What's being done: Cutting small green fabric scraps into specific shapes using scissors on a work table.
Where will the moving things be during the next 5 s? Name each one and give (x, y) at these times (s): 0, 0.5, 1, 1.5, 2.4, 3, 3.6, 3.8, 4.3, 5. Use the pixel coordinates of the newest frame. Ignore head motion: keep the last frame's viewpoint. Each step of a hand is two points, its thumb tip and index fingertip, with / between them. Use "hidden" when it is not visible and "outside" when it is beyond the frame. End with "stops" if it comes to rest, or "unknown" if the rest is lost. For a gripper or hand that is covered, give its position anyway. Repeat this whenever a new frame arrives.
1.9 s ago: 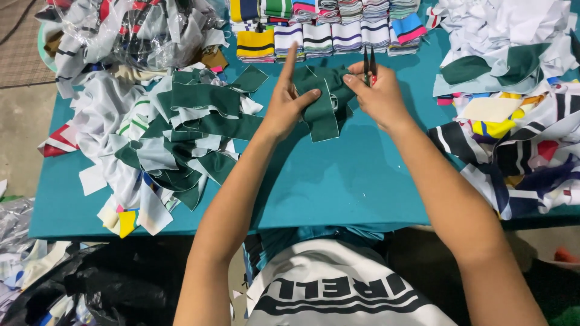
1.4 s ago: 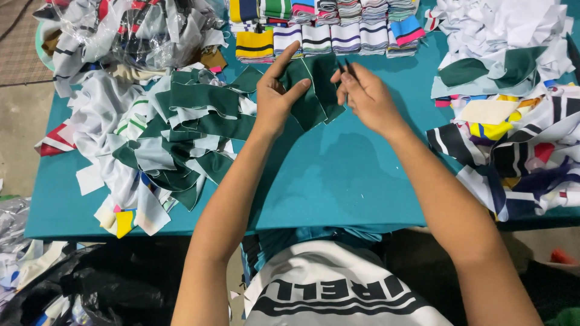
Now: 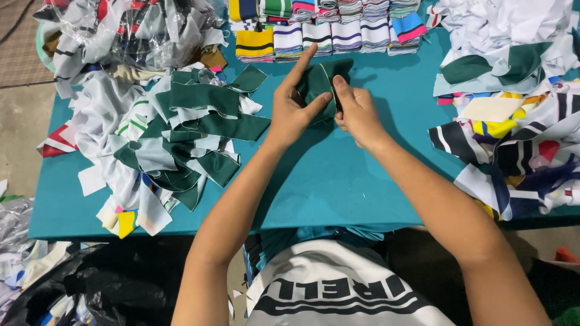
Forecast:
dark green seamed fabric piece: (321, 86) (322, 88) (323, 90) (323, 90) (322, 91) (325, 94) stops
left hand: (330, 93)/(314, 48) (332, 95)/(316, 48) (333, 97)/(317, 47) (335, 100)/(316, 47) (335, 100)/(313, 44) (338, 102)/(318, 46) (342, 107)/(322, 48) (341, 106)/(321, 47) (342, 109)/(323, 47) (340, 113)/(326, 49)

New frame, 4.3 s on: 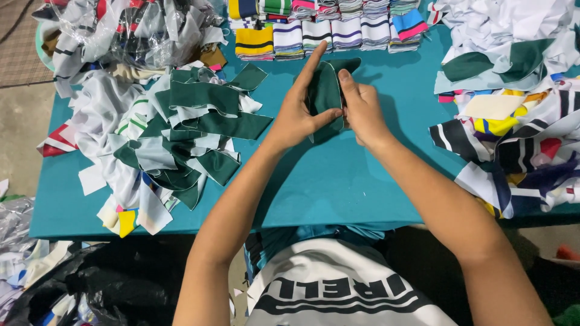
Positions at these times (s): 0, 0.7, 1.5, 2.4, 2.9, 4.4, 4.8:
dark green seamed fabric piece: (327, 93) (328, 95) (329, 94) (325, 92) (340, 116) (332, 104) (327, 102)
red-handled thread snips: (344, 104) (344, 101) (372, 77) (368, 81) (380, 115) (367, 77) (363, 75)
left hand: (342, 107)/(323, 45) (340, 111)/(325, 47) (336, 101)/(318, 41) (298, 72)/(298, 42) (303, 81)/(333, 107) (313, 78)/(309, 52) (313, 82)/(307, 52)
right hand: (342, 72)/(350, 104) (344, 70)/(345, 103) (347, 71)/(341, 48) (341, 87)/(372, 97) (354, 139)/(376, 127) (343, 75)/(351, 73) (344, 72)/(346, 67)

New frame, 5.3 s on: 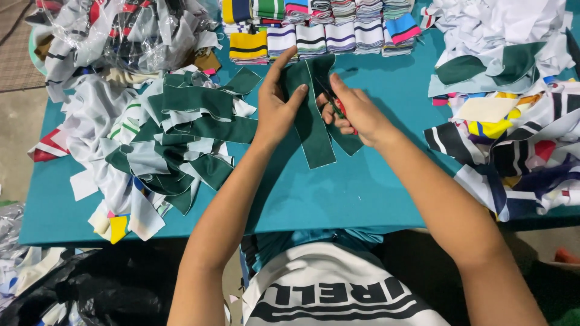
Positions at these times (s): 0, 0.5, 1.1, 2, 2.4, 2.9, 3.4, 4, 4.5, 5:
left hand: (305, 85)/(294, 50) (319, 95)/(307, 52) (322, 93)/(300, 47) (328, 98)/(304, 48) (329, 101)/(307, 48) (333, 106)/(312, 49) (333, 111)/(318, 52) (332, 113)/(322, 53) (333, 116)/(325, 56) (333, 119)/(327, 56)
right hand: (332, 75)/(318, 104) (331, 77)/(330, 118) (330, 79)/(333, 111) (334, 78)/(342, 106) (333, 78)/(338, 105) (336, 75)/(337, 105) (336, 77)/(345, 107) (336, 77)/(341, 109) stops

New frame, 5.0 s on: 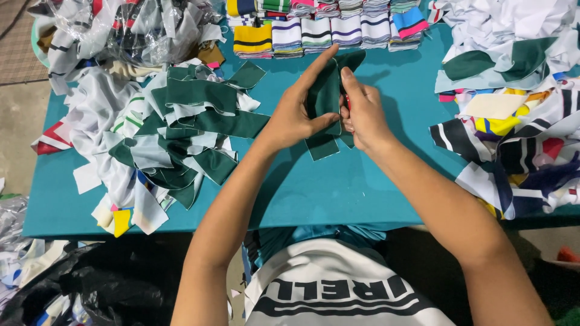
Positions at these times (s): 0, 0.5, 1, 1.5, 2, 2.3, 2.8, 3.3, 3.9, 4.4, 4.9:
dark green seamed fabric piece: (328, 97) (328, 101) (324, 98) (321, 87) (325, 96) (314, 95) (318, 86) (318, 85) (319, 86) (320, 87) (322, 90)
red-handled thread snips: (347, 101) (362, 76) (363, 72) (366, 71) (376, 64) (347, 87) (338, 97) (337, 96) (337, 97) (339, 97) (340, 101)
left hand: (339, 114)/(334, 50) (324, 85)/(314, 41) (305, 74)/(303, 40) (305, 70)/(293, 30) (305, 74)/(299, 41) (305, 75)/(288, 34) (324, 90)/(308, 37) (327, 91)/(310, 39) (327, 91)/(308, 38) (327, 93)/(310, 38) (332, 99)/(315, 41)
right hand: (344, 70)/(346, 103) (358, 63)/(346, 78) (342, 72)/(346, 70) (343, 70)/(342, 58) (349, 70)/(355, 66) (356, 58)/(335, 97) (340, 69)/(344, 107) (335, 75)/(344, 107) (337, 74)/(347, 103) (337, 73)/(346, 103) (339, 71)/(352, 103)

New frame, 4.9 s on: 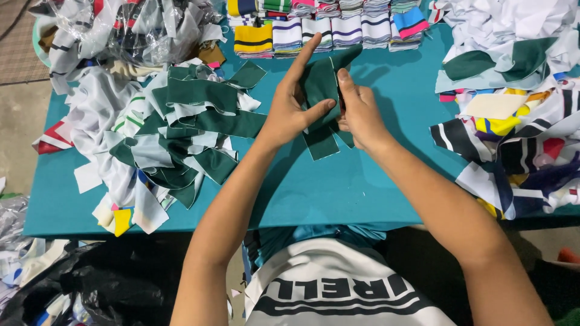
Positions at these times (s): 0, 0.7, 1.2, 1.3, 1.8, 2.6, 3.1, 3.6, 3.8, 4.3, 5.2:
dark green seamed fabric piece: (324, 90) (325, 90) (328, 93) (328, 93) (330, 95) (327, 99) (331, 94) (336, 102) (334, 101) (329, 88) (330, 95)
red-handled thread snips: (342, 101) (342, 101) (345, 102) (345, 102) (346, 102) (363, 74) (365, 71) (366, 79) (365, 78) (371, 66) (370, 69)
left hand: (334, 98)/(316, 40) (338, 104)/(320, 40) (341, 109)/(326, 42) (340, 108)/(326, 41) (341, 111)/(330, 43) (308, 72)/(311, 46) (314, 80)/(318, 50) (322, 79)/(331, 98) (330, 81)/(336, 103) (310, 66)/(320, 64) (313, 70)/(301, 34)
right hand: (340, 71)/(353, 102) (342, 71)/(354, 104) (346, 68)/(356, 103) (344, 69)/(355, 103) (346, 68)/(353, 102) (338, 71)/(358, 80) (342, 84)/(334, 88) (341, 93)/(341, 86) (345, 100)/(339, 86) (347, 78)/(335, 56) (344, 71)/(334, 60)

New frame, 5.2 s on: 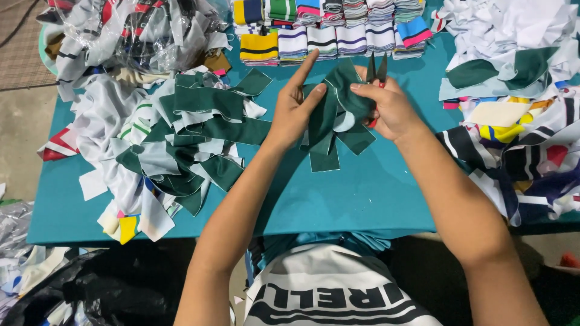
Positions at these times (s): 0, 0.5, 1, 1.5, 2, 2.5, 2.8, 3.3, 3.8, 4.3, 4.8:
dark green seamed fabric piece: (336, 107) (323, 105) (324, 99) (325, 94) (327, 96) (328, 99) (328, 99) (331, 102) (330, 106) (326, 107) (331, 101)
red-handled thread snips: (376, 81) (352, 98) (346, 108) (343, 107) (344, 106) (348, 106) (349, 105) (352, 104) (360, 92) (371, 81) (368, 80)
left hand: (321, 84)/(309, 48) (314, 85)/(299, 48) (330, 95)/(313, 49) (331, 96)/(311, 47) (334, 99)/(314, 46) (336, 103)/(320, 49) (336, 104)/(320, 49) (342, 110)/(329, 53) (332, 99)/(316, 48) (311, 91)/(297, 46) (320, 78)/(311, 38)
right hand: (351, 84)/(340, 73) (358, 72)/(333, 100) (345, 80)/(341, 120) (347, 82)/(344, 115) (346, 81)/(345, 114) (349, 78)/(347, 113) (351, 77)/(344, 112) (353, 75)/(348, 112) (370, 68)/(349, 102) (347, 83)/(364, 88) (345, 85)/(358, 79)

